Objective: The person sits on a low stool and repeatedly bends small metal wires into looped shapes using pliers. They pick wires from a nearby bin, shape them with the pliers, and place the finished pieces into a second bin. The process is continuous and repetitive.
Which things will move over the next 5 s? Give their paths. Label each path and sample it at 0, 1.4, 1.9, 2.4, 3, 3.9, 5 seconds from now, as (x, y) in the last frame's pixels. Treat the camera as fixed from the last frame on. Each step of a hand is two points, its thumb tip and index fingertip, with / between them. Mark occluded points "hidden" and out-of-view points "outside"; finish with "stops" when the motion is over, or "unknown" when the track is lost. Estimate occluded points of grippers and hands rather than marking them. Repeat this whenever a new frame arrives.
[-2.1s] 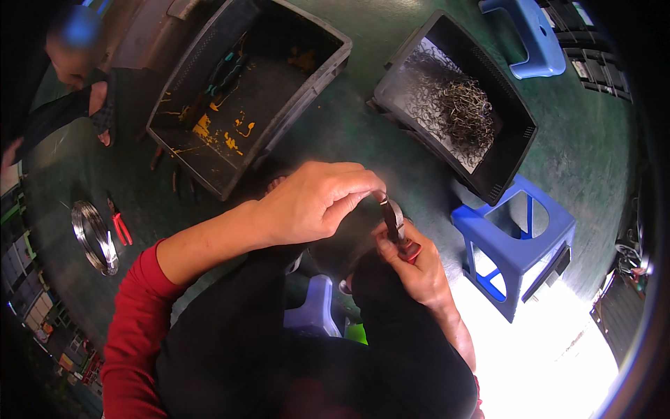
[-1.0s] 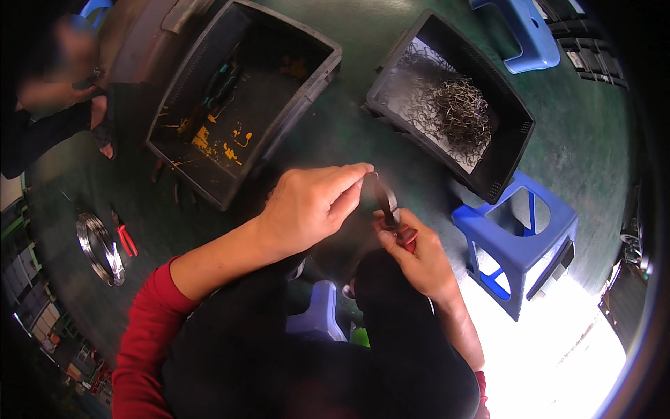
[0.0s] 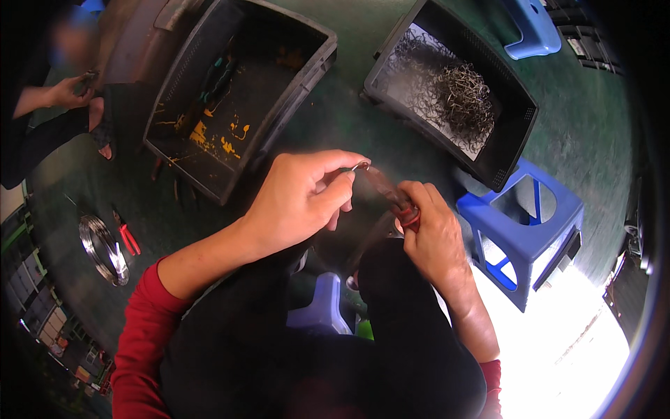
red-handled combination pliers: (397, 199) (397, 200) (401, 198) (394, 213) (399, 206) (406, 195) (408, 186)
small bent metal wire hook: (358, 167) (358, 148) (365, 155) (374, 166) (378, 137) (378, 150) (375, 156)
left hand: (350, 179)/(364, 167) (346, 157)/(353, 141) (344, 155)/(354, 148) (357, 163)/(378, 145) (354, 146)/(360, 136) (352, 157)/(363, 148) (355, 144)/(357, 185)
right hand: (405, 216)/(404, 189) (385, 223)/(384, 201) (389, 218)/(389, 204) (402, 230)/(369, 244) (384, 223)/(379, 204) (390, 212)/(393, 199) (401, 202)/(410, 184)

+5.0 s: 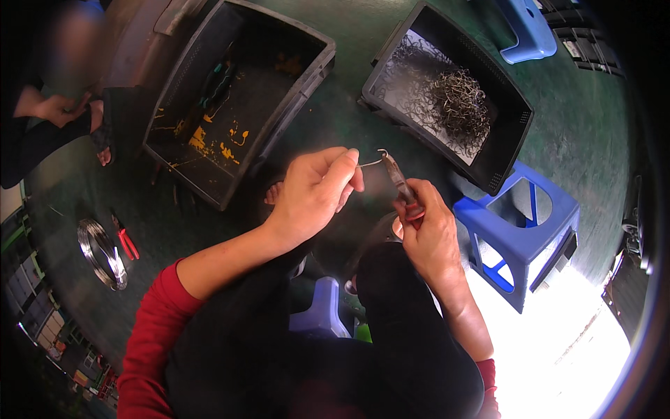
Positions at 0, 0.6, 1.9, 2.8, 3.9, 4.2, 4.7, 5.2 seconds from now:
red-handled combination pliers: (405, 192) (406, 191) (400, 202) (402, 210) (407, 213) (412, 208) (403, 202) (400, 193)
small bent metal wire hook: (373, 162) (373, 163) (368, 151) (379, 167) (379, 180) (384, 175) (356, 160) (362, 161)
left hand: (354, 151)/(355, 191) (358, 157)/(360, 189) (354, 154)/(365, 146) (358, 170)/(379, 167) (362, 192)/(379, 180) (367, 185)/(381, 181) (354, 153)/(361, 159) (356, 169)/(361, 168)
right hand: (398, 207)/(407, 189) (402, 207)/(408, 185) (389, 221)/(388, 205) (390, 230)/(383, 217) (392, 221)/(392, 213) (396, 218)/(394, 210) (395, 217)/(393, 202) (397, 208)/(402, 185)

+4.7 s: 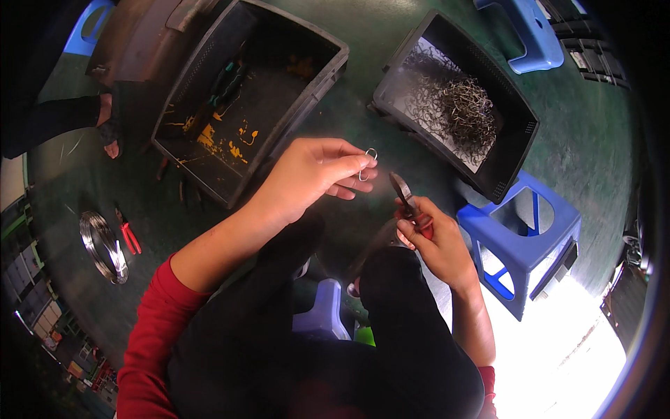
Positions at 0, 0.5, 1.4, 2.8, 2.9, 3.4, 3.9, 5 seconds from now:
red-handled combination pliers: (409, 207) (407, 198) (404, 201) (389, 207) (389, 206) (411, 191) (416, 185) (407, 207)
left hand: (365, 157)/(371, 163) (365, 173)/(370, 172) (367, 167)/(359, 210) (353, 153)/(356, 199) (357, 155)/(359, 201) (370, 166)/(353, 203) (355, 170)/(349, 194) (363, 175)/(355, 201)
right hand: (401, 221)/(400, 206) (404, 212)/(410, 190) (396, 215)/(405, 200) (383, 221)/(392, 203) (392, 220)/(398, 198) (427, 198)/(428, 171) (435, 203)/(433, 170) (397, 225)/(402, 213)

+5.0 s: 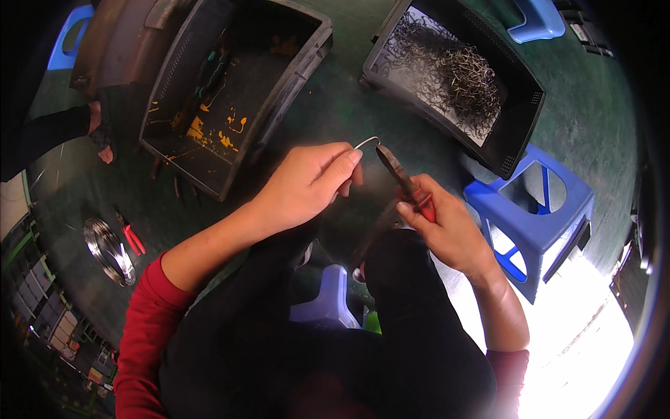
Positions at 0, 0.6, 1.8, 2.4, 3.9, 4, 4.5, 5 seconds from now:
red-handled combination pliers: (408, 186) (409, 182) (402, 185) (388, 209) (404, 186) stops
small bent metal wire hook: (364, 142) (365, 144) (361, 137) (355, 126) (368, 147) (367, 149) (370, 153) (372, 155)
left hand: (355, 154)/(350, 183) (353, 145)/(347, 186) (331, 103)/(340, 157) (355, 125)/(363, 127) (352, 141)/(351, 132) (345, 128)/(345, 135) (353, 139)/(352, 169) (354, 146)/(359, 173)
right hand: (398, 207)/(403, 194) (414, 205)/(415, 180) (389, 204)/(387, 196) (381, 227)/(361, 225) (393, 200)/(398, 183) (396, 199)/(398, 184) (394, 195)/(400, 176) (400, 189)/(404, 170)

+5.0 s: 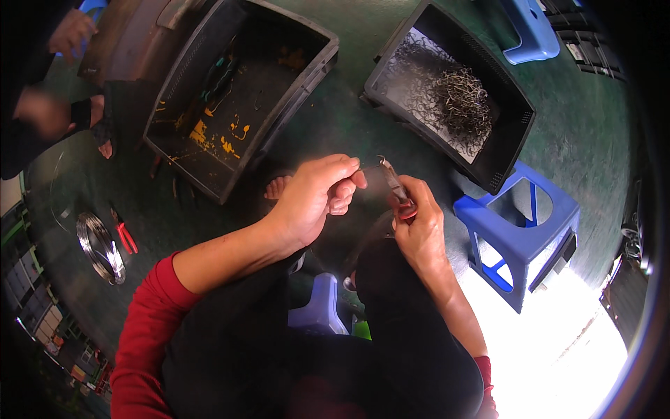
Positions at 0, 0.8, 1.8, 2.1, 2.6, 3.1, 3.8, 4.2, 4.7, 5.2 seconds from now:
red-handled combination pliers: (400, 195) (395, 199) (394, 204) (392, 200) (395, 203) (385, 196) (392, 200) (394, 204) (397, 209) (406, 211)
small bent metal wire hook: (370, 168) (415, 98) (246, 78) (279, 105) (327, 124) (350, 142) (358, 152) (363, 159) (366, 169) (377, 182)
left hand: (354, 159)/(357, 183) (396, 108)/(397, 107) (246, 78)/(251, 79) (272, 95)/(278, 100) (318, 124)/(328, 118) (336, 142)/(348, 132) (341, 155)/(356, 152) (346, 161)/(371, 161) (349, 176)/(361, 179) (354, 187)/(364, 193)
right hand: (394, 201)/(398, 183) (389, 215)/(391, 198) (388, 220)/(391, 202) (388, 217)/(391, 198) (390, 215)/(393, 194) (374, 216)/(373, 196) (382, 217)/(382, 204) (384, 227)/(376, 209) (384, 225)/(380, 215) (393, 221)/(390, 209)

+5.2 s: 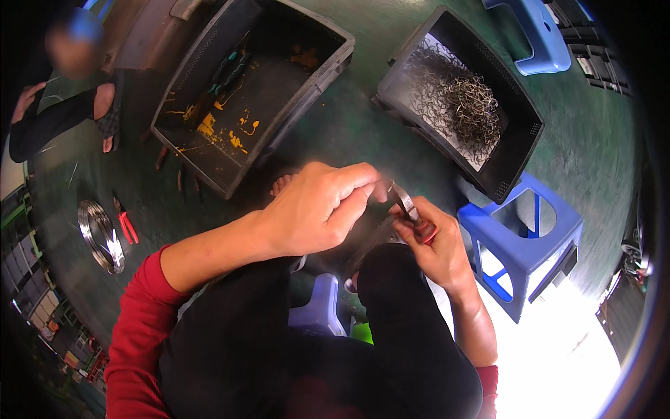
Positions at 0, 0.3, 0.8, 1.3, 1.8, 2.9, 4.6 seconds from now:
red-handled combination pliers: (414, 216) (414, 212) (413, 209) (392, 213) (382, 219) (398, 204) (409, 201)
small bent metal wire hook: (386, 185) (388, 184) (387, 178) (365, 131) (363, 149) (362, 163) (369, 162)
left hand: (365, 189)/(373, 196) (369, 189)/(382, 199) (369, 190)/(379, 198) (360, 135)/(375, 141) (360, 146)/(386, 149) (344, 158)/(365, 159) (362, 181)/(350, 189)
right hand: (400, 224)/(398, 213) (405, 219)/(403, 202) (407, 217)/(406, 194) (381, 229)/(367, 225) (382, 236)/(346, 243) (394, 228)/(401, 207) (404, 218)/(413, 203)

